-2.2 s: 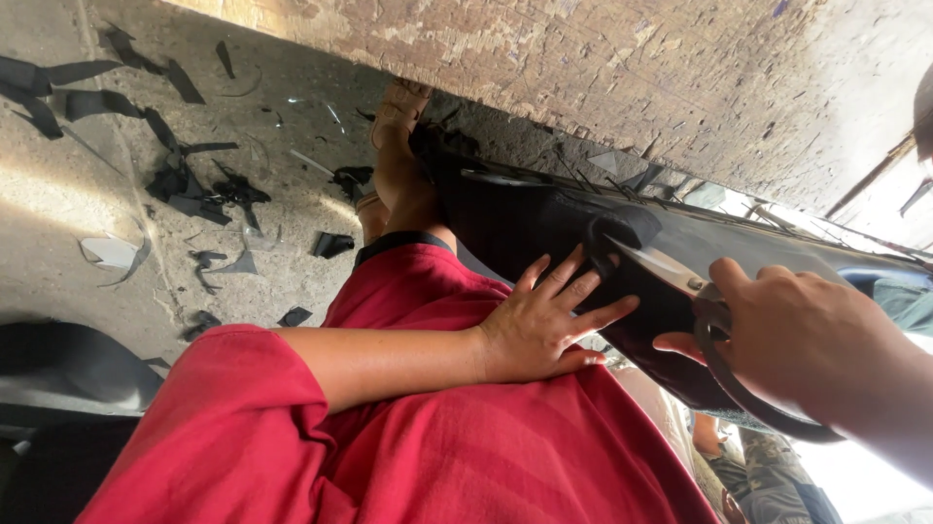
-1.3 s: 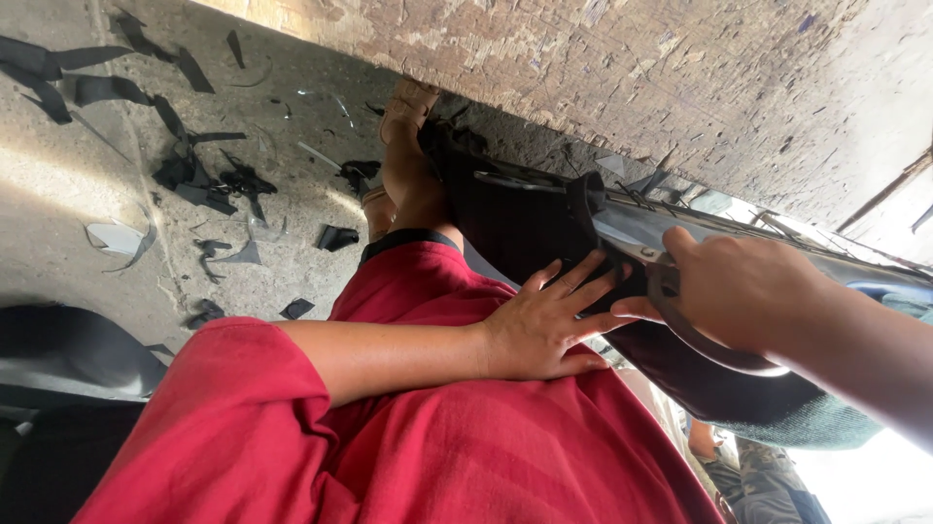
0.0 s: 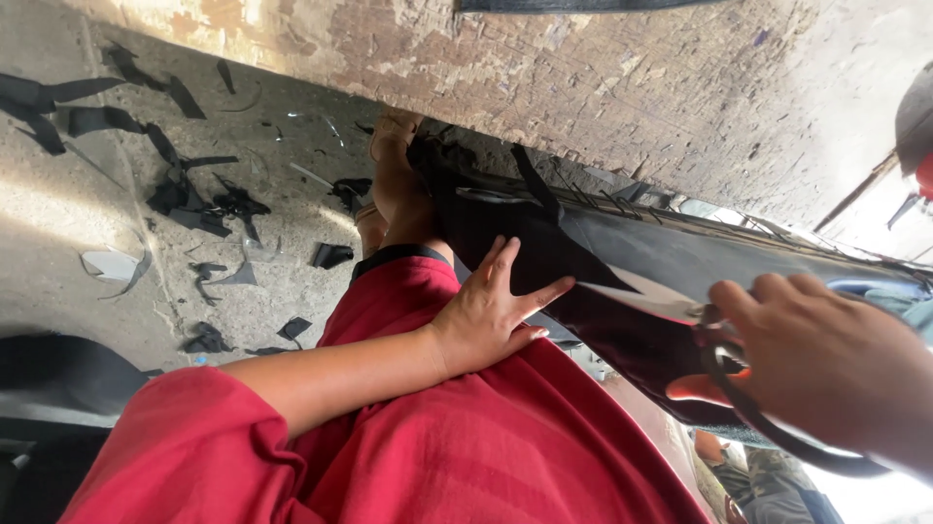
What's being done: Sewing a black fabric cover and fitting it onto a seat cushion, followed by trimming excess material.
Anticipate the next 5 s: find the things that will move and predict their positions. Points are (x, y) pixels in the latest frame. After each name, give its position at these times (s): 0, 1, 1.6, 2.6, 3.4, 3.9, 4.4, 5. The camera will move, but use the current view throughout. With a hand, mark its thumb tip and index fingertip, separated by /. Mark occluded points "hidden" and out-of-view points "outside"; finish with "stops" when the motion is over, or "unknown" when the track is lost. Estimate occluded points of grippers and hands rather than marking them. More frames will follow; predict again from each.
large black-handled scissors: (706, 319) (749, 334) (700, 322) (654, 295) (617, 273) (602, 279) (608, 272) (573, 254)
seat cushion with black cover: (641, 298) (654, 312) (642, 303) (624, 291) (608, 288) (589, 287) (589, 289) (575, 287)
left hand: (549, 325)/(568, 279) (584, 359)/(605, 300) (600, 379)/(619, 310) (595, 378)/(620, 314) (591, 380)/(616, 317) (520, 324)/(527, 267) (526, 330)/(533, 264) (522, 334)/(535, 265)
right hand: (669, 394)/(727, 321) (702, 407)/(761, 334) (665, 391)/(720, 323) (619, 349)/(669, 283) (581, 317)/(637, 272) (564, 331)/(625, 269) (567, 331)/(631, 255) (538, 309)/(593, 251)

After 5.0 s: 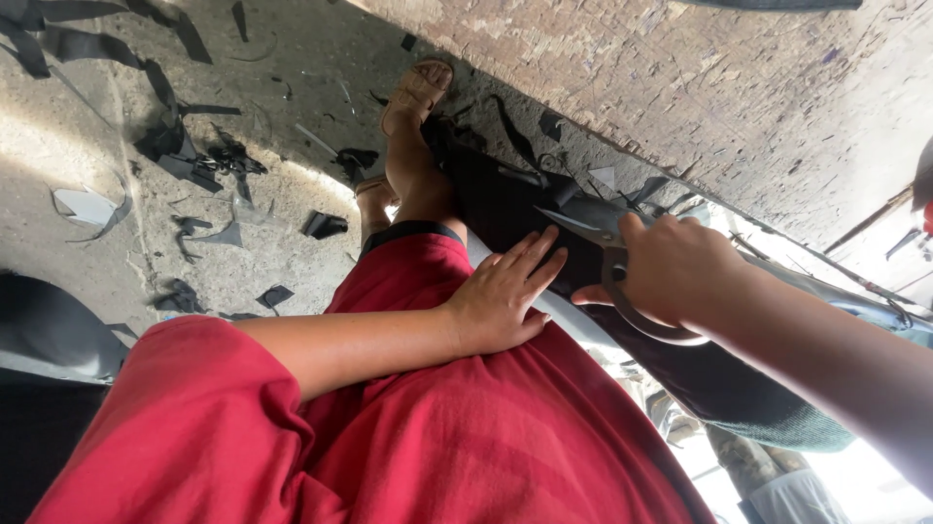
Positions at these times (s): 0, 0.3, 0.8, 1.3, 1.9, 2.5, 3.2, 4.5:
large black-handled scissors: (614, 246) (594, 235) (581, 225) (583, 239) (565, 226) (562, 223) (531, 214) (612, 228)
seat cushion with black cover: (605, 279) (613, 301) (623, 313) (594, 285) (607, 302) (610, 304) (601, 293) (612, 274)
left hand: (544, 320)/(568, 253) (543, 321)/(569, 254) (527, 240)/(510, 209) (533, 232)/(511, 202) (535, 230)/(509, 192) (536, 232)/(509, 193) (538, 235)/(511, 192) (560, 239)/(504, 191)
right hand: (575, 296)/(631, 245) (602, 250)/(603, 230) (546, 276)/(609, 229) (562, 296)/(616, 233) (549, 251)/(586, 214) (525, 274)/(589, 216) (538, 222)/(559, 209) (576, 302)/(630, 228)

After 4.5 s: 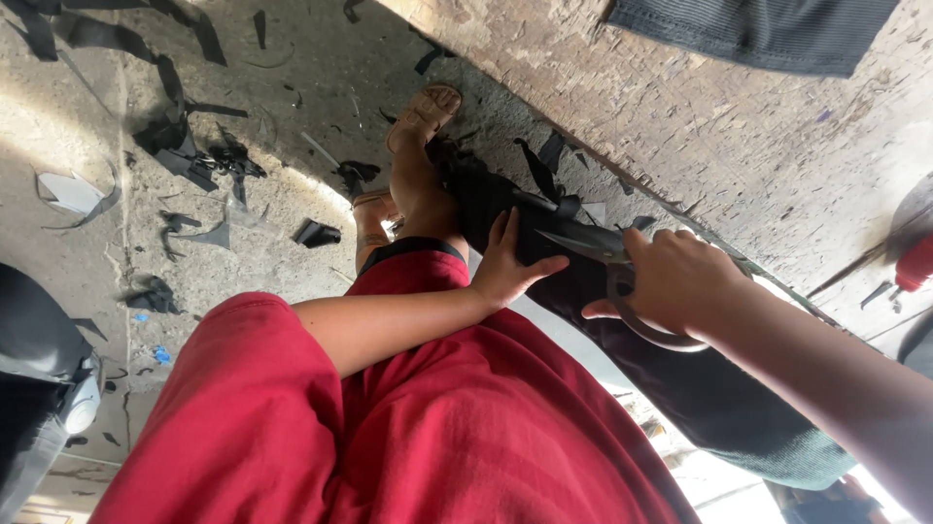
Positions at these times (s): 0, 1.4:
large black-handled scissors: (618, 253) (768, 342)
seat cushion with black cover: (612, 298) (653, 311)
left hand: (567, 260)/(511, 211) (592, 359)/(618, 334)
right hand: (580, 321)/(634, 255) (726, 406)/(768, 348)

